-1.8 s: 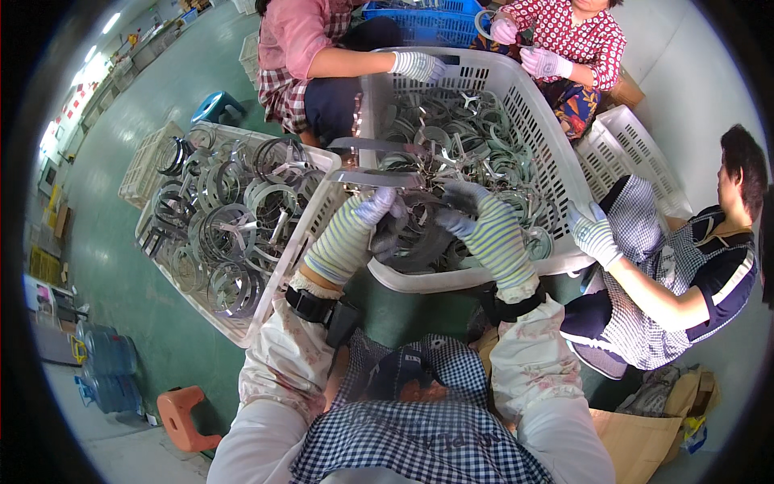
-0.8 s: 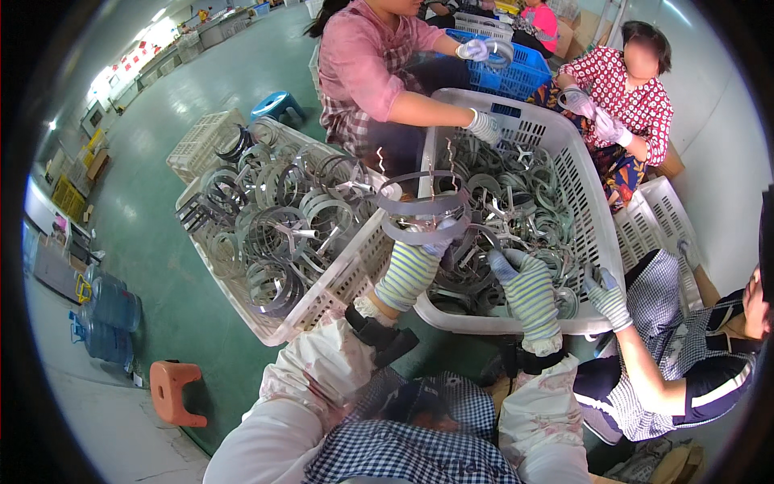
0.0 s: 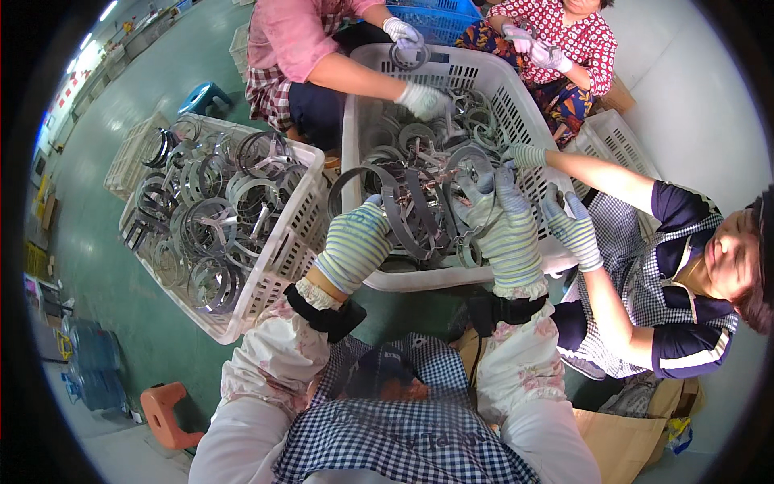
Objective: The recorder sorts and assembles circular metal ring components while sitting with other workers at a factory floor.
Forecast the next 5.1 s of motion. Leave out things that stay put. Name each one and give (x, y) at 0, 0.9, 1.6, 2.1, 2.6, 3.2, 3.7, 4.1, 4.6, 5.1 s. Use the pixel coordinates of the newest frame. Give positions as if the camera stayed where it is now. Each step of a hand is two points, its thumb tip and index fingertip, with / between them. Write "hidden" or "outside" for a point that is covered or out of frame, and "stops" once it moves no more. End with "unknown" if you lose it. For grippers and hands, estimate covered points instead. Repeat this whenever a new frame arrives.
three-pronged metal ring rack: (422, 212) (419, 210) (345, 163) (379, 103) (260, 128) (194, 105) (194, 138) (199, 134) (206, 130) (206, 130)
stack of gray metal rings: (360, 194) (360, 207) (338, 217) (319, 189) (294, 186) (199, 201) (194, 199) (242, 179) (305, 182) (297, 161)
gray metal ring: (472, 190) (447, 195) (341, 131) (387, 66) (268, 98) (194, 93) (199, 133) hidden hidden hidden
left hand: (390, 228)/(396, 214) (395, 236)/(401, 221) (377, 200)/(381, 180) (350, 186)/(351, 170) (354, 249)/(350, 209) (242, 214)/(222, 194) (222, 210)/(215, 182) (270, 177)/(266, 155) (319, 170)/(320, 151) (341, 179)/(350, 155)
right hand: (493, 185)/(480, 175) (488, 181)/(472, 177) (374, 229)/(380, 217) (383, 174)/(388, 182) (310, 159)/(316, 158) (215, 129)/(233, 125) (211, 133)/(231, 125) (378, 83)/(388, 85) (404, 191)/(407, 174) (448, 151)/(443, 154)

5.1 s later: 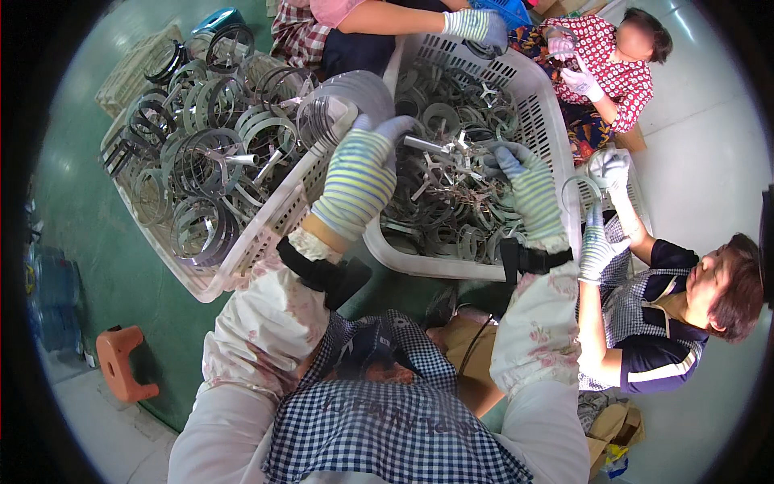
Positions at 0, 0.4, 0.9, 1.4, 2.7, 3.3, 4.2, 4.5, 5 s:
stack of gray metal rings: (346, 111) (403, 141) (454, 194) (455, 184) (406, 164) (413, 185) (398, 188) (397, 190) (430, 209)
three-pronged metal ring rack: (457, 149) (482, 189) (436, 154) (427, 159) (448, 170) (468, 194) (463, 214) (458, 217) (460, 177)
gray metal ring: hidden hidden hidden (476, 184) (531, 203) (517, 204) (484, 223) (463, 226) (468, 174)
left hand: (390, 145)/(408, 122) (426, 204)/(433, 183) (444, 189)/(448, 191) (452, 190)/(455, 181) (434, 193)/(426, 179) (436, 228)/(438, 207) (423, 236)/(428, 219) (425, 239)/(426, 222) (447, 211)/(438, 200)
right hand: (499, 149)/(490, 149) (525, 191)/(506, 177) (476, 189)/(479, 184) (503, 183)/(510, 185) (585, 210)/(560, 198) (559, 195)/(533, 183) (484, 233)/(469, 228) (470, 238)/(455, 235) (471, 233)/(562, 178)

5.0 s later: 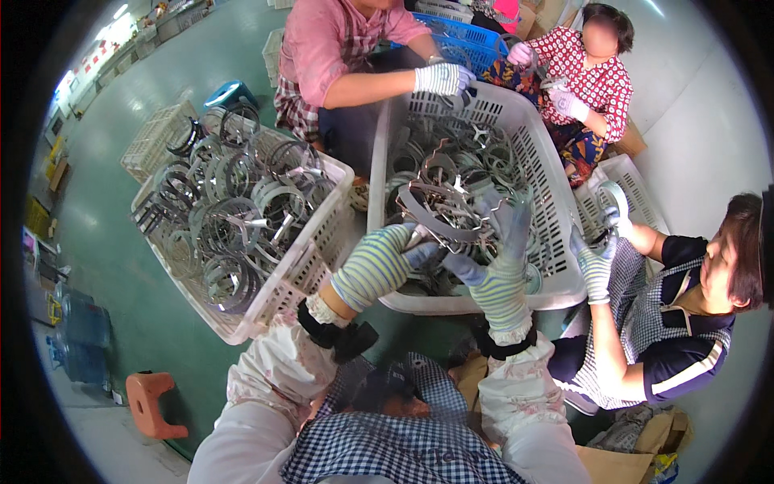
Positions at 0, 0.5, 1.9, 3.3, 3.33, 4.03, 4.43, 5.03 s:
stack of gray metal rings: (417, 250) (428, 251) (435, 231) (399, 235) (399, 235) (382, 233) (384, 236) (415, 259)
three-pronged metal ring rack: (440, 218) (433, 212) (381, 202) (445, 244) (445, 244) (447, 246) (449, 251) (433, 217)
gray metal ring: (440, 214) (431, 210) (383, 206) (438, 253) (438, 253) (437, 252) (440, 257) (424, 223)
gray metal ring: hidden hidden hidden (513, 234) (514, 234) (490, 238) (470, 251) (448, 198)
left hand: (431, 250)/(424, 242) (438, 244)/(440, 249) (406, 223)/(403, 253) (432, 274)/(428, 252) (432, 274)/(428, 254) (413, 267)/(412, 256) (406, 273)/(411, 255) (424, 251)/(420, 245)
right hand: (446, 265)/(520, 198) (452, 246)/(474, 206) (453, 235)/(467, 229) (552, 235)/(538, 233) (552, 237)/(539, 233) (512, 241)/(504, 235) (476, 255)/(468, 253) (481, 233)/(483, 208)

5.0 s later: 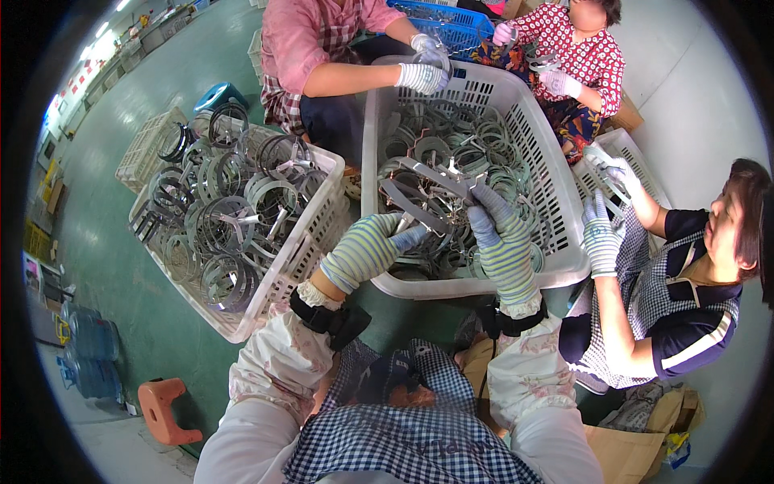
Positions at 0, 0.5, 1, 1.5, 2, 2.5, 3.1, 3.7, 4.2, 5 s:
stack of gray metal rings: (409, 244) (410, 248) (414, 229) (397, 227) (391, 218) (380, 218) (382, 226) (402, 238) (307, 216) (326, 225)
three-pronged metal ring rack: (423, 200) (422, 200) (373, 162) (367, 184) (359, 180) (436, 228) (446, 239) (383, 175) (341, 128) (205, 142)
gray metal ring: (415, 207) (414, 206) (373, 173) (368, 198) (361, 193) (424, 236) (428, 245) (394, 195) (355, 130) hidden
gray metal ring: (435, 179) (432, 181) (372, 138) (366, 164) (356, 165) (449, 222) (456, 235) (385, 170) (344, 104) hidden
gray metal ring: hidden hidden hidden (434, 210) (464, 221) (488, 214) (479, 230) (375, 144) (332, 75) hidden
left hand: (417, 235)/(413, 229) (423, 230)/(429, 231) (377, 194)/(389, 225) (403, 205)/(398, 216) (397, 209)/(396, 201) (412, 255)/(414, 239) (406, 261)/(408, 247) (409, 210)/(414, 183) (330, 190)/(338, 177) (329, 200)/(335, 184)
right hand: (473, 212)/(473, 187) (473, 211)/(476, 192) (448, 220)/(455, 216) (459, 206)/(463, 200) (470, 244)/(464, 235) (520, 212)/(508, 202) (485, 236)/(481, 231) (409, 246)/(410, 227) (369, 183)/(372, 188) (234, 137)/(248, 138)

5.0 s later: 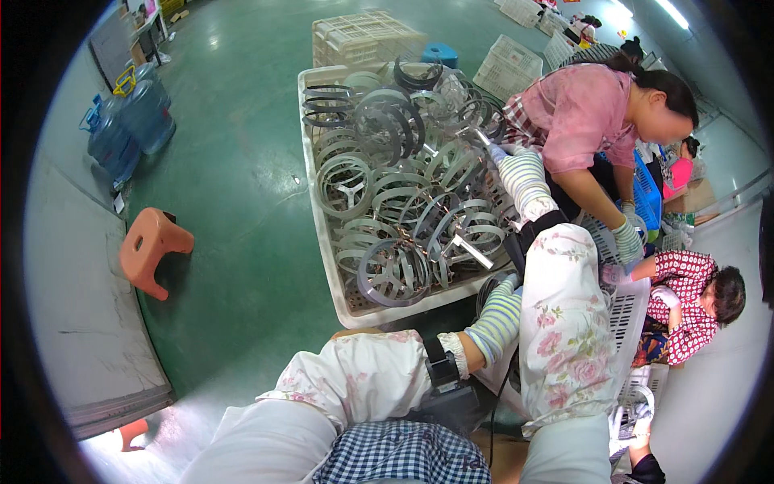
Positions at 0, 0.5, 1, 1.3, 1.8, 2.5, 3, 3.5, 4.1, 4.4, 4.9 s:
stack of gray metal rings: (499, 296) (561, 316) (558, 385) (566, 386) (564, 343) (554, 337) (551, 374) (577, 372) (576, 366) (583, 365) (556, 349)
three-pronged metal ring rack: (466, 119) (461, 158) stops
three-pronged metal ring rack: hidden hidden hidden hidden hidden (578, 358) (579, 375) (592, 348) (580, 348) (583, 339) (570, 361)
gray metal ring: hidden hidden hidden hidden hidden hidden hidden hidden hidden (573, 371) (605, 385)
left hand: (522, 285)/(533, 276) (565, 307)/(576, 294) (585, 376)/(593, 378) (589, 369)/(590, 357) (578, 324)/(581, 314) (570, 324)/(575, 318) (576, 371)/(575, 363) (594, 349)/(582, 365) (585, 359)/(579, 367) (587, 354)/(579, 356) (559, 370)/(560, 356)
right hand: (492, 147)/(494, 156) (591, 305)/(583, 293) (568, 379)/(568, 363) (581, 389)/(574, 369) (577, 355)/(571, 347) (596, 344)/(600, 342) (600, 381)/(594, 372) (579, 367)/(580, 361) (589, 366)/(586, 365) (597, 376)/(584, 370) (625, 399)/(613, 392)

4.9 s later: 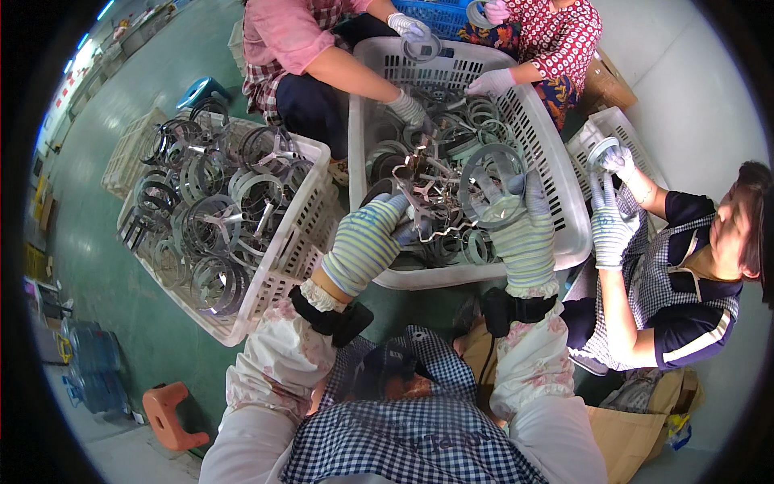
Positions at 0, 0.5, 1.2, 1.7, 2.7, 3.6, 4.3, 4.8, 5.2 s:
stack of gray metal rings: (389, 208) (389, 234) (395, 243) (401, 245) (397, 237) (401, 221) (393, 237) (393, 248) (398, 245)
three-pronged metal ring rack: (423, 203) (432, 225) (434, 218) (428, 198) (402, 177) (366, 165) (408, 198) (429, 219) (440, 223)
gray metal ring: (493, 186) (486, 202) (456, 208) (436, 204) (404, 169) (365, 161) (403, 204) (423, 220) (435, 228)
gray metal ring: hidden hidden hidden hidden hidden hidden (501, 187) (501, 195) (481, 193)
left hand: (417, 223)/(407, 210) (414, 248)/(412, 231) (427, 246)/(415, 231) (421, 234)/(416, 223) (398, 196)/(414, 225) (362, 178)/(386, 207) (404, 223)/(412, 218) (421, 246)/(413, 233) (419, 249)/(413, 234)
right hand: (542, 179)/(516, 185) (525, 186)/(504, 196) (462, 211)/(454, 182) (416, 233)/(439, 190) (431, 222)/(466, 158) (430, 213)/(442, 210) (549, 189)/(517, 180) (542, 198)/(510, 171) (510, 193)/(483, 181)

